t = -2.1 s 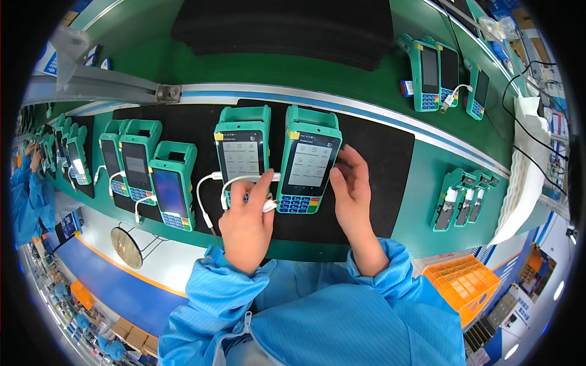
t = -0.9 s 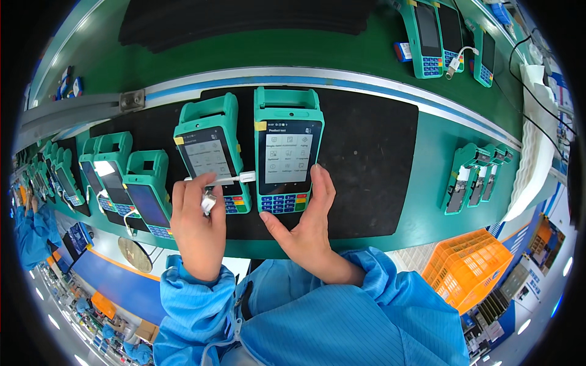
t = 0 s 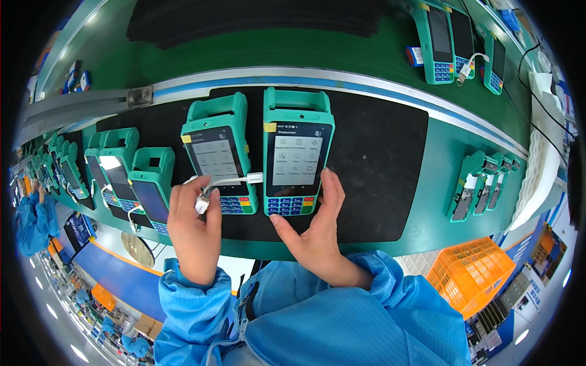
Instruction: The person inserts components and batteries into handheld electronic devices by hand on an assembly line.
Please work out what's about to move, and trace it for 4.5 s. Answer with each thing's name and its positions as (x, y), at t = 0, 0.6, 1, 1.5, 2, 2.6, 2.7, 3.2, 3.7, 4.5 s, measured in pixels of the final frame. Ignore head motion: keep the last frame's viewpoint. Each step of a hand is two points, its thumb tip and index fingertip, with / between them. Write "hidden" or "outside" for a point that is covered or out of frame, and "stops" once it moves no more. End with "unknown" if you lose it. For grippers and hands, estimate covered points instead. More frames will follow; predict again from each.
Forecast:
green payment terminal: (297, 156) (299, 154) (299, 154) (298, 155) (298, 153) (305, 153) (306, 151) (307, 151) (312, 153) (355, 158)
bunch of short white cables: (224, 181) (223, 181) (223, 181) (223, 182) (222, 183) (230, 188) (231, 189) (230, 192) (250, 244) (411, 228)
blue battery pack: hidden hidden hidden hidden hidden hidden hidden hidden (284, 181) (302, 167)
left hand: (214, 194)/(207, 183) (210, 193)/(204, 185) (210, 194)/(205, 188) (208, 194)/(203, 190) (207, 198)/(203, 192) (215, 205)/(214, 200) (217, 206)/(215, 201) (216, 217)/(212, 206) (251, 262)/(244, 245) (404, 266)/(413, 238)
right hand: (279, 218)/(328, 172) (281, 217)/(329, 171) (282, 216)/(329, 172) (281, 217)/(328, 172) (279, 217)/(325, 174) (286, 215)/(336, 173) (286, 214)/(337, 174) (280, 210)/(332, 171) (293, 209)/(348, 164) (419, 193)/(402, 177)

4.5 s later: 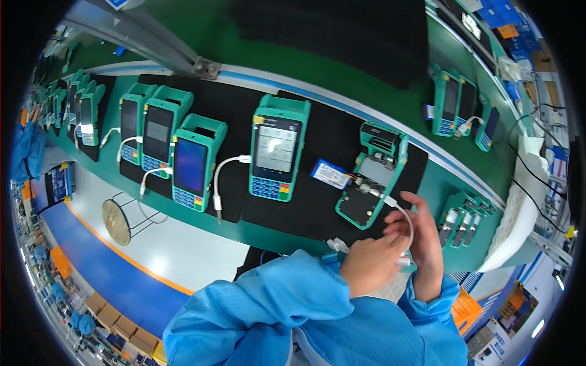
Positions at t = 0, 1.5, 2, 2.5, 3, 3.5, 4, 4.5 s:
green payment terminal: (373, 176) (379, 172) (373, 175) (373, 175) (373, 175) (375, 169) (386, 167) (404, 186)
green payment terminal: (277, 148) (277, 148) (277, 148) (269, 147) (289, 181) (280, 172) (304, 185) (330, 169)
bunch of short white cables: (408, 233) (350, 179) (270, 221) (242, 153) (258, 203) (235, 174) (289, 182) (345, 178)
blue battery pack: (331, 175) hidden hidden hidden hidden hidden (356, 169) (375, 202)
left hand: (400, 263)/(409, 241) (368, 184)/(361, 183) (269, 216)/(282, 198) (240, 165)/(240, 151) (262, 210)/(271, 200) (255, 184)/(249, 173) (314, 195)/(305, 184) (353, 188)/(340, 181)
right hand: (417, 206)/(403, 197) (426, 189)/(418, 199) (276, 219)/(273, 211) (300, 151)/(295, 148) (310, 190)/(322, 171) (329, 203)/(364, 179) (381, 189)/(390, 163) (395, 204)/(405, 187)

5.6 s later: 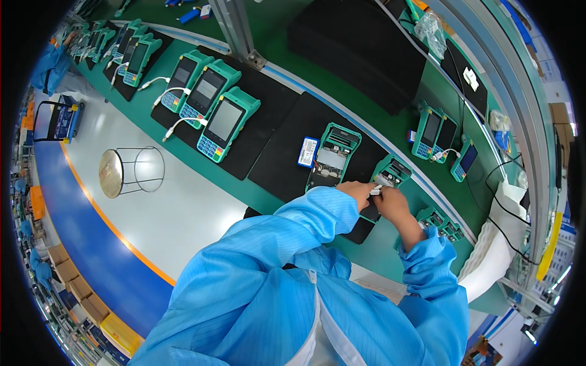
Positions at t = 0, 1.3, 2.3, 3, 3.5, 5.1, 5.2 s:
bunch of short white cables: (374, 190) (330, 202) (315, 158) (320, 183) (321, 175) (308, 176) (307, 177)
blue battery pack: (308, 152) (308, 152) (308, 152) (335, 178) (340, 180) (332, 185) (331, 186)
left hand: (368, 205)/(376, 187) (340, 209)/(349, 198) (322, 167)/(316, 149) (325, 189)/(324, 179) (318, 187)/(328, 163) (312, 184)/(313, 162) (313, 185)/(314, 164)
right hand: (375, 195)/(381, 196) (379, 194)/(378, 197) (368, 183)/(372, 185) (328, 161)/(324, 171) (329, 178)/(335, 178) (329, 177)/(330, 182) (329, 176)/(330, 182)

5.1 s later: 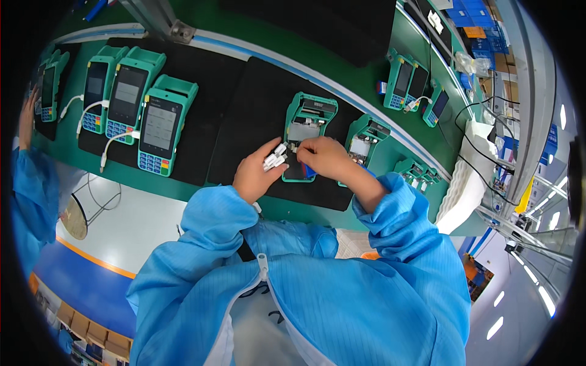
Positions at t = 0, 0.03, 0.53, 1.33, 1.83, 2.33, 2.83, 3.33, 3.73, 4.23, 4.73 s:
green payment terminal: (363, 146) (363, 146) (363, 146) (363, 146) (351, 141) (353, 146) (344, 148) (393, 204) (405, 262) (402, 287) (400, 321)
green payment terminal: (306, 135) (305, 136) (306, 137) (305, 137) (314, 136) (324, 143) (309, 138) (367, 184) (396, 249) (393, 279) (402, 312)
green payment terminal: (164, 125) (164, 125) (164, 125) (164, 125) (164, 125) (164, 125) (163, 123) (124, 87) (234, 36) (268, 81) hidden
bunch of short white cables: (275, 158) (274, 159) (277, 160) (276, 159) (296, 162) (252, 208) (157, 156) (119, 123) (198, 137) (252, 142) (341, 205)
short white cable: (111, 141) (111, 141) (111, 141) (111, 141) (111, 141) (111, 141) (111, 141) (182, 109) (234, 95) (291, 113) hidden
blue battery pack: (369, 173) (369, 173) (369, 173) (369, 173) (362, 175) (355, 178) (348, 180) (368, 240) (388, 280) (383, 295) (388, 320)
blue battery pack: (309, 170) (308, 170) (306, 171) (297, 167) (313, 166) (314, 170) (306, 166) (346, 215) (379, 267) (382, 291) (394, 316)
blue battery pack: hidden hidden hidden hidden hidden (157, 120) (180, 101) (208, 82) (234, 66) (281, 84) hidden
left hand: (282, 167)/(276, 140) (283, 167)/(278, 142) (287, 169)/(283, 147) (286, 168)/(281, 137) (294, 174)/(292, 133) (252, 218)/(259, 195) (179, 167)/(137, 138) (164, 116)/(139, 95) (237, 95)/(230, 72) (253, 117)/(255, 110) (333, 217)/(330, 218)
right hand: (299, 154)/(301, 158) (299, 153)/(300, 157) (301, 152)/(306, 157) (305, 152)/(311, 144) (335, 143)/(339, 144) (334, 142)/(343, 146) (327, 140)/(333, 140) (372, 191)/(374, 187) (393, 250)/(395, 247) (393, 277)/(391, 277) (401, 313)/(398, 314)

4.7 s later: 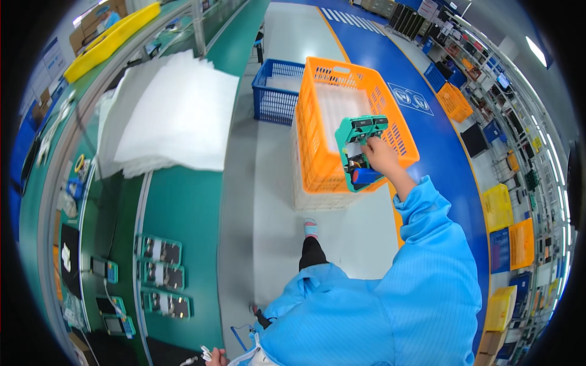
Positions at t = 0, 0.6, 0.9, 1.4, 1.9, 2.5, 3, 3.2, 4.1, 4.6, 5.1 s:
green payment terminal: (374, 151) (362, 132) (358, 145) (360, 151) (360, 134) (321, 98) (322, 97) (322, 101) (321, 98) (329, 104) hidden
green payment terminal: (354, 154) (352, 132) (346, 145) (347, 151) (351, 132) (316, 98) (316, 95) (315, 98) (322, 106) (322, 106) hidden
bunch of short white cables: (205, 355) (317, 86) (304, 98) (310, 102) (308, 101) (310, 105) (309, 113) (306, 114) (280, 180) (271, 325) outside
blue battery pack: (375, 174) (370, 143) (366, 155) (369, 156) (349, 125) (326, 94) (322, 90) (320, 95) hidden hidden hidden
blue battery pack: (363, 177) (352, 154) (345, 165) (351, 167) (358, 149) (316, 95) hidden hidden hidden hidden hidden
left hand: (219, 354)/(220, 356) (327, 90)/(325, 93) (307, 100)/(304, 102) (312, 106)/(308, 106) (318, 106)/(313, 103) (317, 103)/(319, 104) (315, 110)/(317, 111) (314, 111)/(315, 112) (284, 167)/(286, 171) (267, 313)/(266, 308) outside
right hand: (360, 148)/(364, 146) (352, 139)/(352, 140) (349, 153)/(349, 154) (353, 158)/(353, 157) (357, 138)/(358, 138) (320, 106)/(320, 106) (321, 102)/(319, 103) (317, 108)/(320, 108) (319, 87)/(319, 89) (237, 187)/(234, 187) (241, 331)/(241, 330)

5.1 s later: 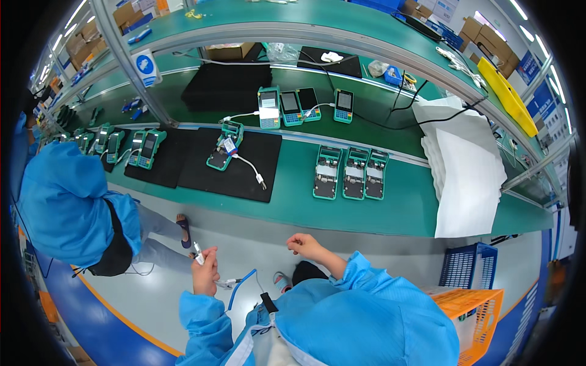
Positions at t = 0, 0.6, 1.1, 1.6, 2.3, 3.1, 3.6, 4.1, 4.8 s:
bunch of short white cables: (199, 256) (194, 187) (215, 171) (207, 173) (203, 175) (204, 175) (205, 173) (212, 176) (219, 171)
left hand: (214, 252)/(216, 249) (202, 186)/(198, 182) (216, 173)/(214, 173) (213, 175)/(209, 176) (209, 178)/(205, 179) (210, 178)/(206, 179) (211, 176)/(207, 177) (218, 177)/(215, 177) (223, 171)/(221, 169)
right hand: (288, 244)/(287, 243) (250, 163)/(250, 162) (265, 128)/(288, 111) (287, 122)/(292, 103) (280, 118)/(296, 104) (270, 115)/(282, 105) (289, 111)/(301, 104) (237, 171)/(244, 163) (229, 164)/(229, 159)

